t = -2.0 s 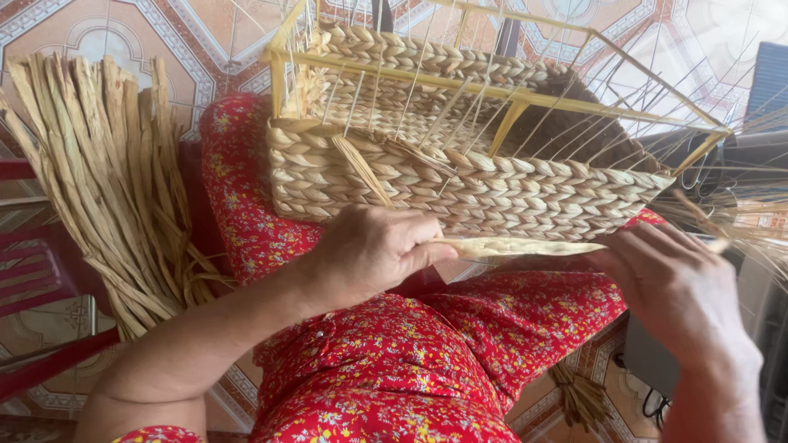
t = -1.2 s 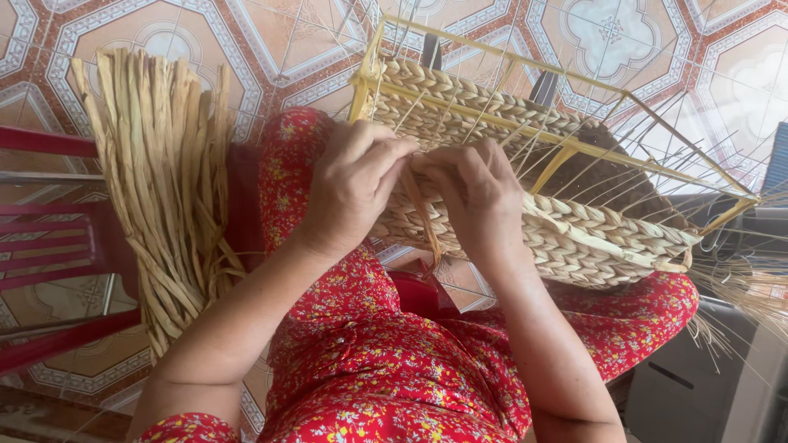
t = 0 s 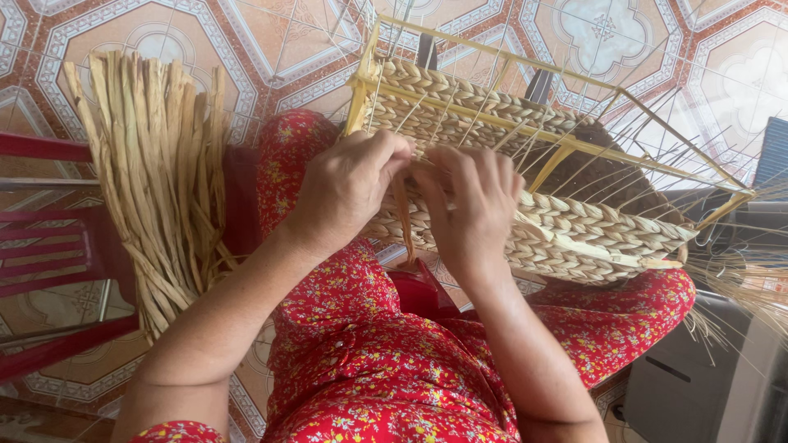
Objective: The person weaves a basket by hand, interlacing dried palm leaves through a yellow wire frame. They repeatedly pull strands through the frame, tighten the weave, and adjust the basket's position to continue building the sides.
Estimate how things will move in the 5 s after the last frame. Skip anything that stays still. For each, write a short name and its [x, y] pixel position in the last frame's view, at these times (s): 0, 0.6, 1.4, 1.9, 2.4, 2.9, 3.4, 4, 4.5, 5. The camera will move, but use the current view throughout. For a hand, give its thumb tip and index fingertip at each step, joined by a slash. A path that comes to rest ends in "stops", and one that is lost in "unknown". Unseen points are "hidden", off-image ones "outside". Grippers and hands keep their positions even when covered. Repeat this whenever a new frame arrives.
pale dried palm leaf strand: [554, 239] [587, 262] [521, 285] [563, 294] [570, 200] [593, 222] [599, 308] [576, 296] [610, 257] [533, 317]
short dried palm leaf strand: [404, 215] [467, 156] [482, 189] [473, 188] [477, 190] [444, 209] [435, 236] [448, 206] [481, 212] [518, 193]
left hand: [412, 160]/[398, 154] [431, 153]/[425, 158] [434, 166]/[437, 168] [434, 155]/[427, 148] [458, 169]/[434, 169] [437, 158]/[447, 154] [463, 172]/[463, 176] [472, 161]/[462, 155] [470, 170]/[467, 174] [484, 179]/[484, 183]
right hand: [419, 168]/[432, 159] [487, 187]/[488, 180] [495, 200]/[511, 185] [457, 234]/[485, 209] [488, 218]/[492, 206] [484, 196]/[477, 195] [479, 201]/[496, 194] [460, 226]/[470, 216] [508, 184]/[511, 167] [525, 222]/[552, 202]

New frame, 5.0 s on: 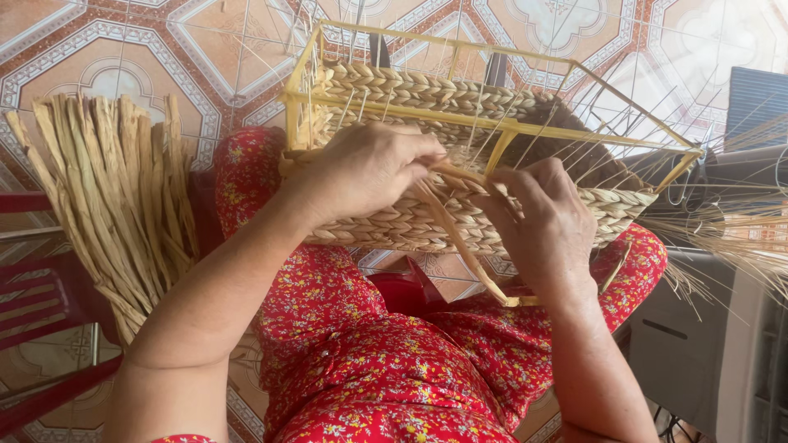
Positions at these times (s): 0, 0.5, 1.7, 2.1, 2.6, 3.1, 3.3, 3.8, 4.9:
pale dried palm leaf strand: [499, 295] [579, 293] [594, 245] [602, 253] [547, 294] [580, 264] [574, 256] [486, 217] [580, 177]
short dried palm leaf strand: [468, 176] [473, 179] [466, 250] [470, 246] [480, 191] [500, 114] [522, 141] [556, 171] [517, 203]
left hand: [430, 168]/[432, 171] [415, 153]/[413, 150] [451, 170]/[447, 173] [443, 162]/[452, 148] [460, 180]/[456, 185] [448, 167]/[447, 164] [455, 162]/[451, 160] [470, 159]/[466, 161] [478, 182]/[469, 177]
right hand: [478, 203]/[499, 179] [451, 216]/[477, 195] [482, 210]/[500, 188] [499, 196]/[514, 186] [502, 217]/[494, 208] [471, 180]/[473, 176] [478, 184]/[481, 173] [490, 194]/[505, 166] [551, 227]/[558, 219]

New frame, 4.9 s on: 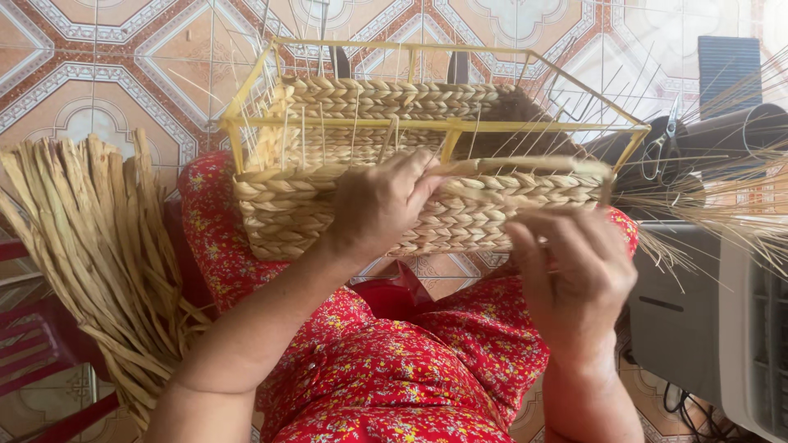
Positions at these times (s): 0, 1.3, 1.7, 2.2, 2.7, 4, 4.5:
woven basket with yellow wire frame: [421, 158] [430, 155] [421, 149] [421, 149] [422, 155] [427, 150] [386, 186]
pale dried palm leaf strand: [542, 164] [525, 151] [509, 158] [561, 211] [584, 268] [495, 259] [495, 259]
short dried palm leaf strand: [480, 197] [470, 210] [467, 221] [467, 221] [489, 168] hidden hidden
left hand: [444, 179]/[434, 175] [438, 172]/[437, 174] [404, 153]/[413, 147] [387, 185]/[400, 175] [446, 181]/[442, 179] [210, 192]/[187, 167] [227, 194]/[214, 155]
right hand: [511, 217]/[516, 209] [486, 182]/[479, 162] [522, 204]/[515, 194] [558, 223]/[547, 206] [481, 180]/[472, 158] [605, 192]/[627, 167] [573, 215]/[610, 193]

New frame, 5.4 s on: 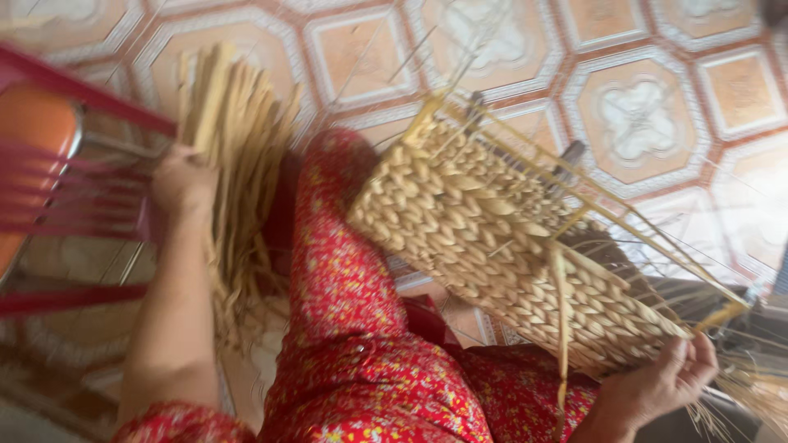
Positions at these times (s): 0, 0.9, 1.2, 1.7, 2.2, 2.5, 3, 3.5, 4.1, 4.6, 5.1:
woven basket with yellow wire frame: [529, 240] [608, 306] [608, 306] [577, 269] [595, 254] [601, 254] [596, 253] [575, 249] [579, 247] [575, 244] [562, 240]
pale dried palm leaf strand: [564, 326] [564, 326] [564, 326] [564, 372] [559, 367] [549, 362] [543, 356] [594, 334] [616, 298] [601, 315] [636, 288]
long tan dried palm leaf strand: [207, 123] [496, 335] outside outside [714, 427] [729, 430] [679, 403] [664, 319] [596, 351] [593, 354] [574, 381]
left hand: [199, 163]/[190, 157] [491, 341]/[490, 331] [505, 270]/[511, 264] [584, 264]/[588, 251] [580, 267]/[591, 261] [575, 270]/[582, 266] [578, 259]/[576, 253] [581, 279]/[578, 273] [576, 261]/[576, 261] [571, 257]/[579, 258] [568, 257]/[566, 259]
right hand: [679, 337]/[695, 337] [646, 422]/[640, 389] outside [783, 440]/outside [602, 280]/[606, 270] [590, 281]/[599, 260] [593, 270]/[605, 272] [687, 335]/[693, 322] [610, 274]/[617, 265] [620, 292]/[625, 280] [646, 321]/[634, 304]

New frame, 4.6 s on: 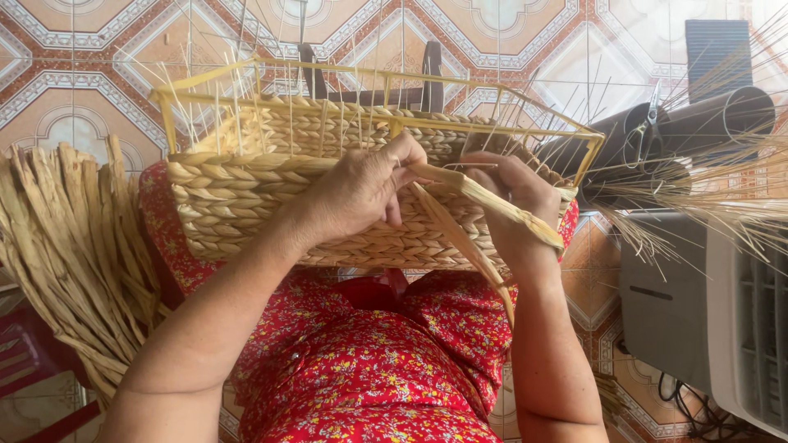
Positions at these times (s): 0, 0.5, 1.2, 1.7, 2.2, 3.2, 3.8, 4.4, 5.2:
pale dried palm leaf strand: [495, 203] [513, 159] [510, 209] [476, 216] [511, 309] [483, 275] [540, 273] [528, 221] [563, 182]
long tan dried palm leaf strand: [474, 252] [473, 285] [466, 292] [467, 188] [608, 153] [626, 299] [643, 298] [627, 341] [637, 308]
left hand: [413, 171]/[417, 169] [414, 172]/[415, 175] [432, 158]/[440, 158] [434, 162]/[435, 151] [441, 167]/[437, 168] [448, 165]/[452, 165] [462, 179]/[464, 174] [459, 161]/[455, 168] [461, 157]/[451, 141]
right hand: [470, 180]/[469, 167] [487, 200]/[468, 190] [517, 213]/[525, 199] [469, 217]/[467, 192] [471, 182]/[468, 160] [480, 189]/[489, 185] [517, 189]/[506, 173] [484, 190]/[494, 163] [483, 210]/[503, 181]

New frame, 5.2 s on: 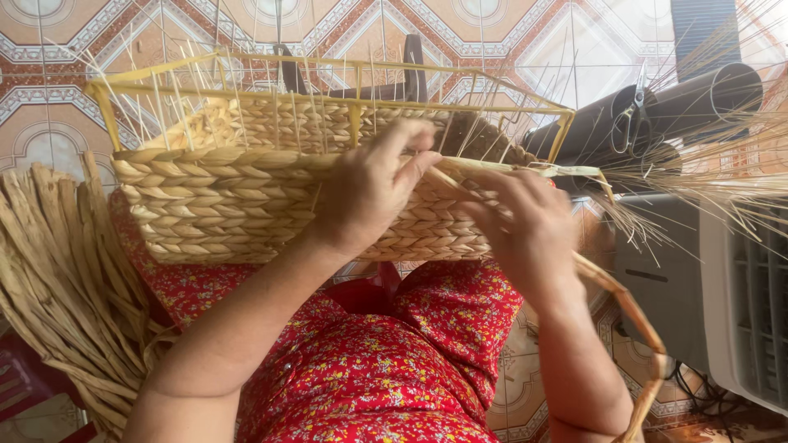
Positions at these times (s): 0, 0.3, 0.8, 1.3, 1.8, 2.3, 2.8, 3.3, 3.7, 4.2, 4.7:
pale dried palm leaf strand: [536, 171] [574, 173] [573, 202] [487, 205] [485, 208] [514, 193] [520, 152] [514, 180] [516, 186] [516, 187] [504, 245]
long tan dried palm leaf strand: [622, 295] [638, 288] [629, 111] [657, 207] [652, 249] [669, 274] [621, 305] [496, 232] [515, 260] [498, 219] [608, 95]
left hand: [437, 151]/[427, 135] [448, 179]/[448, 176] [449, 162]/[445, 156] [452, 159]/[457, 168] [461, 149]/[442, 140] [488, 167]/[470, 171] [466, 175]/[462, 166] [478, 164]/[472, 164] [485, 168]/[490, 167] [474, 186]/[484, 163] [479, 164]/[473, 161]
right hand: [465, 204]/[483, 173] [464, 186]/[460, 171] [472, 172]/[474, 161] [505, 195]/[523, 167] [511, 211]/[528, 195] [546, 190]/[541, 184] [483, 172]/[496, 151] [504, 202]/[499, 195] [515, 192]/[523, 183] [508, 227]/[513, 217] [507, 167]/[504, 158]

